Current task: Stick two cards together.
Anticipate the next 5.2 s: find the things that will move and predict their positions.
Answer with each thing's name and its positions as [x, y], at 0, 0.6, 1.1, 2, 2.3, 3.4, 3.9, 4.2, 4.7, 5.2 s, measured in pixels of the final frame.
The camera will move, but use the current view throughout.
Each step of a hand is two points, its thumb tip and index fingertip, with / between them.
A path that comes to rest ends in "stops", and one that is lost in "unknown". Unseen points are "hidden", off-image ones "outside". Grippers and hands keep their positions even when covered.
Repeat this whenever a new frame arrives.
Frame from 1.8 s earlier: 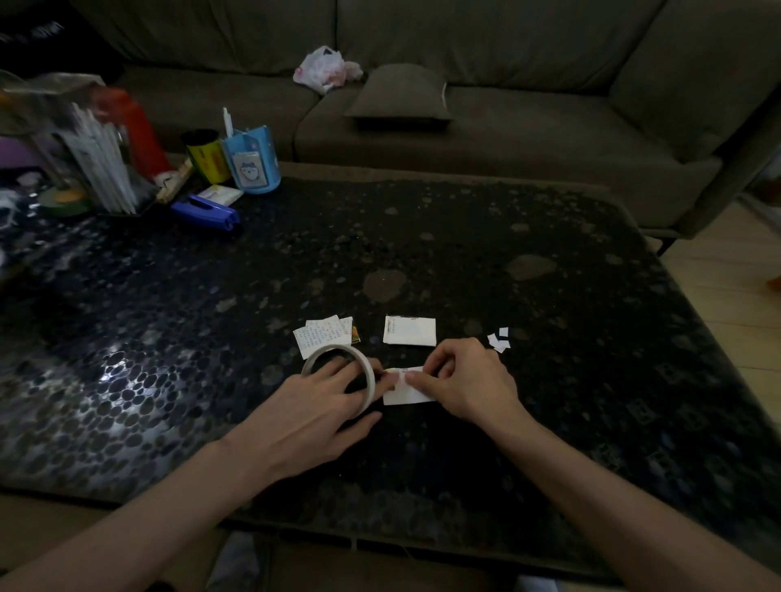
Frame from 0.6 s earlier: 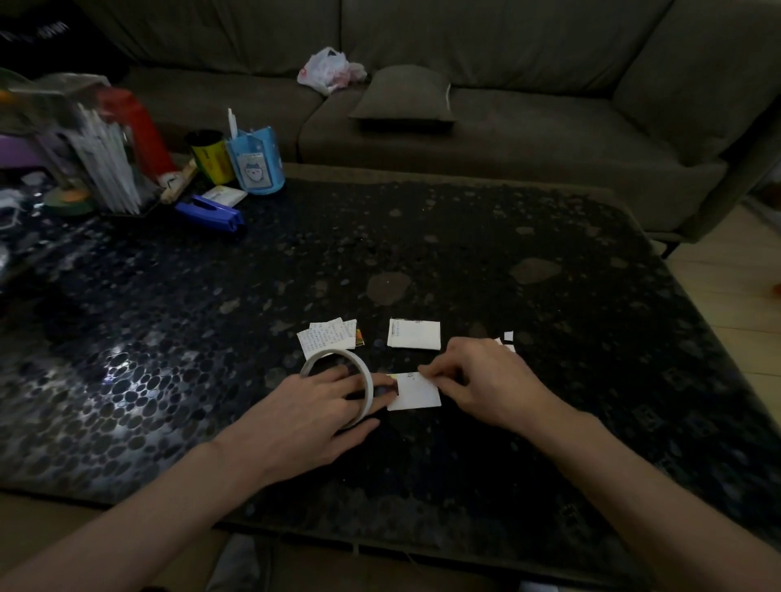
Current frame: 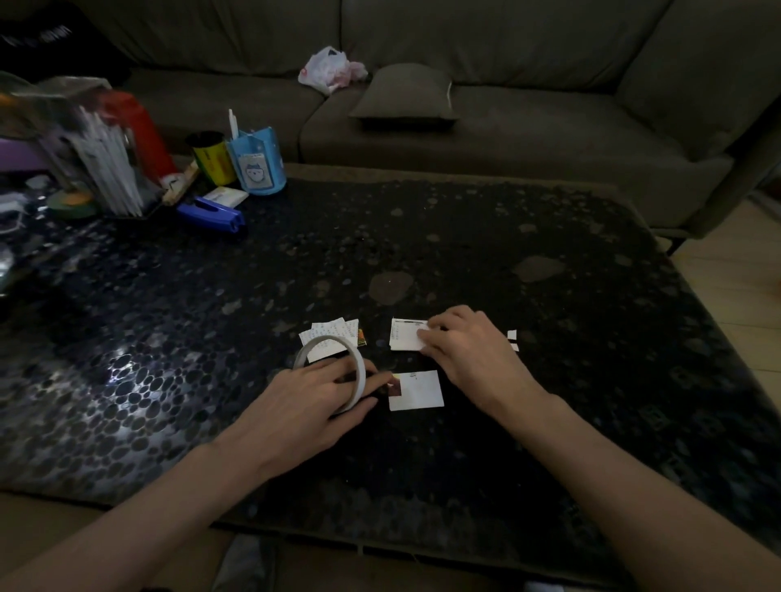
white tape roll: [331, 373] [320, 360] [322, 329] [344, 328] [341, 327] [327, 380] [330, 379] stops
white card with faint print: [410, 334] [410, 335] [409, 340] [412, 342] [413, 352] [418, 378] [415, 385] stops
left hand: [374, 399]/[398, 367] [366, 377]/[383, 345] [376, 317]/[380, 344] [391, 334]/[396, 338] [395, 343]/[393, 345] [369, 410]/[377, 385] [374, 409]/[395, 381] [375, 408]/[396, 378] [377, 407]/[401, 376] [374, 410]/[398, 384]
right hand: [421, 348]/[414, 323] [418, 343]/[417, 335] [433, 351]/[432, 344] [426, 321]/[424, 312] [423, 336]/[428, 335] [429, 363]/[435, 349] [425, 371]/[430, 353] stops

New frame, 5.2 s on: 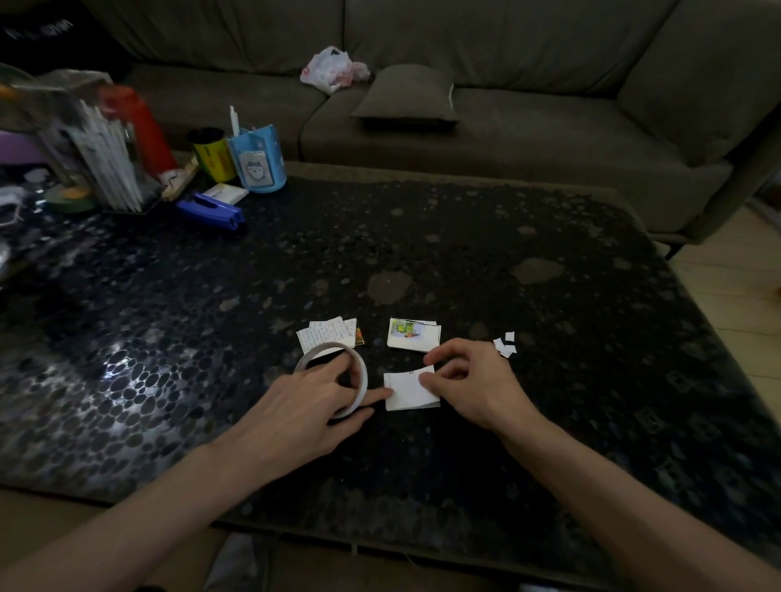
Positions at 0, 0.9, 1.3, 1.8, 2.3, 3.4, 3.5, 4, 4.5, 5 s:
white tape roll: [332, 380] [333, 378] [342, 368] [354, 351] [360, 331] [363, 321] [359, 320] [362, 319] [362, 320] [358, 314]
white card with faint print: [411, 388] [412, 390] [411, 390] [415, 388] [414, 344] [415, 325] stops
left hand: [371, 409]/[395, 384] [375, 404]/[401, 379] [387, 397]/[396, 383] [412, 399]/[404, 366] [404, 335]/[411, 340] [406, 321]/[413, 323] [402, 317]/[409, 318] [407, 317]/[411, 310] [410, 319]/[413, 319] [404, 311]/[412, 314]
right hand: [419, 374]/[424, 357] [423, 375]/[440, 348] [409, 396]/[423, 367] [412, 398]/[425, 374] [411, 336]/[405, 329] [418, 320]/[418, 320] [418, 320]/[416, 318] [420, 315]/[420, 313] [424, 312]/[421, 307] [420, 316]/[421, 305]

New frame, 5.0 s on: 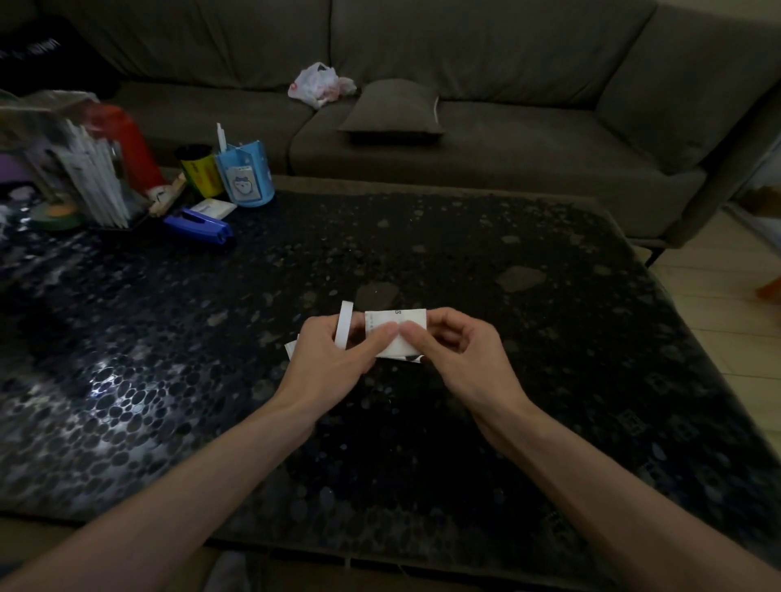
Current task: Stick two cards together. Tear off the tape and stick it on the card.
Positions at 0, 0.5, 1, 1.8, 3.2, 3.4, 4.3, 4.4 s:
white tape roll: [343, 326] [346, 325] [342, 323] [349, 324] [233, 313] [212, 301] [337, 314] [350, 313]
white card with faint print: [395, 332] [398, 334] [401, 332] [395, 341] [347, 321] [319, 330] hidden hidden
left hand: [389, 322]/[396, 324] [389, 322]/[396, 339] [390, 323]/[395, 327] [392, 328]/[398, 329] [268, 304]/[282, 313] [233, 293]/[260, 309] [360, 338]/[366, 363] [371, 335]/[381, 358]
right hand: [404, 326]/[405, 316] [404, 327]/[402, 323] [403, 329]/[401, 319] [411, 324]/[407, 321] [369, 322]/[374, 315] [336, 329]/[344, 326] [368, 331]/[362, 287] [381, 330]/[375, 288]

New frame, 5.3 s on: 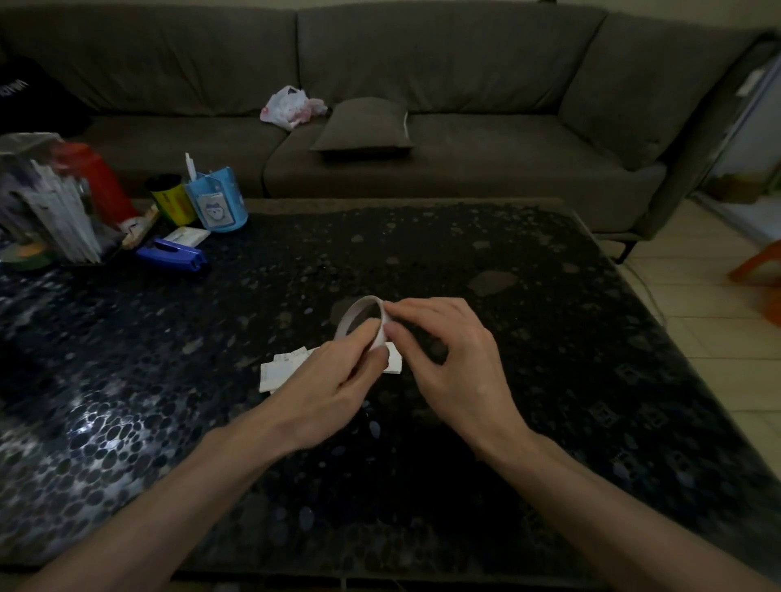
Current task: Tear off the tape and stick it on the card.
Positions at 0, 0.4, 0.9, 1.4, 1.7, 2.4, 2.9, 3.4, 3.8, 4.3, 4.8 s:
white tape roll: [361, 325] [357, 319] [354, 321] [348, 322] [348, 323] [351, 323] [354, 326] [352, 334] [356, 345] [362, 359] [356, 374]
left hand: [390, 340]/[388, 362] [375, 348]/[386, 367] [365, 355]/[381, 368] [365, 349]/[378, 367] [367, 346]/[376, 369] [361, 325]/[366, 359] [363, 330]/[382, 356] [368, 344]/[381, 372] [366, 346]/[359, 380] [356, 330]/[354, 367] [359, 321]/[381, 343]
right hand: [393, 335]/[391, 303] [381, 342]/[381, 286] [376, 345]/[384, 296] [374, 342]/[379, 312] [377, 336]/[378, 316] [377, 339]/[370, 309] [377, 327]/[385, 289] [370, 348]/[368, 337] [371, 349]/[367, 346] [379, 339]/[365, 309] [371, 331]/[367, 297]

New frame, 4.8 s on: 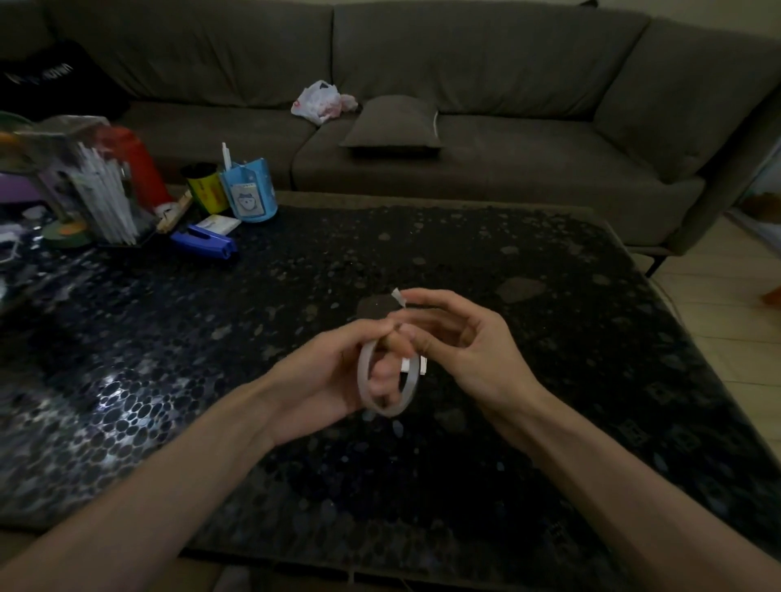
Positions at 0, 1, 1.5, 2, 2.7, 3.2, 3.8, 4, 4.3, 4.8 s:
white tape roll: [388, 372] [308, 314] [314, 326] [311, 311] [311, 319] [333, 330] stops
small piece of tape: [398, 297] [410, 300] [398, 329] [395, 333] [379, 331] [393, 338] [395, 336] [396, 336] [397, 335] [401, 331]
left hand: [395, 320]/[417, 344] [340, 271]/[363, 247] [385, 347]/[395, 332] [388, 330]/[389, 326] [371, 329]/[373, 327] [373, 318]/[396, 338] [375, 322]/[397, 343] [374, 320]/[396, 340] [375, 317]/[402, 332] [375, 319]/[406, 331]
right hand: [405, 331]/[402, 297] [416, 314]/[407, 300] [404, 336]/[394, 326] [398, 343]/[388, 329] [367, 374]/[386, 309] [395, 341]/[399, 339] [388, 343]/[396, 336] [391, 342]/[395, 335] [395, 341]/[399, 332] [401, 336]/[404, 329]

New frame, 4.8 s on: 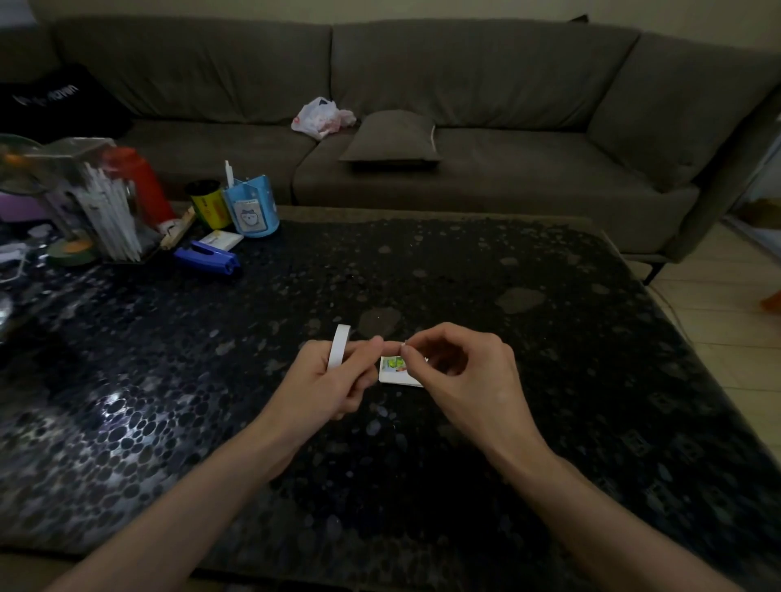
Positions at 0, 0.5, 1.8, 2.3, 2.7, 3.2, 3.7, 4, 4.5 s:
white tape roll: [338, 347] [342, 349] [354, 362] [352, 357] [350, 357] [355, 361] stops
small piece of tape: [404, 345] [409, 338] [416, 328] [414, 332] [415, 331] [419, 324] stops
left hand: [378, 335]/[409, 346] [385, 344]/[411, 337] [396, 371]/[417, 324] [393, 366]/[418, 331] [395, 368]/[419, 330] [397, 374]/[419, 327] [395, 374]/[422, 358] [396, 379]/[403, 400] [399, 377]/[404, 399]
right hand: [405, 351]/[407, 344] [414, 348]/[409, 339] [420, 339]/[417, 331] [419, 346]/[412, 332] [421, 346]/[412, 331] [425, 339]/[418, 330] stops

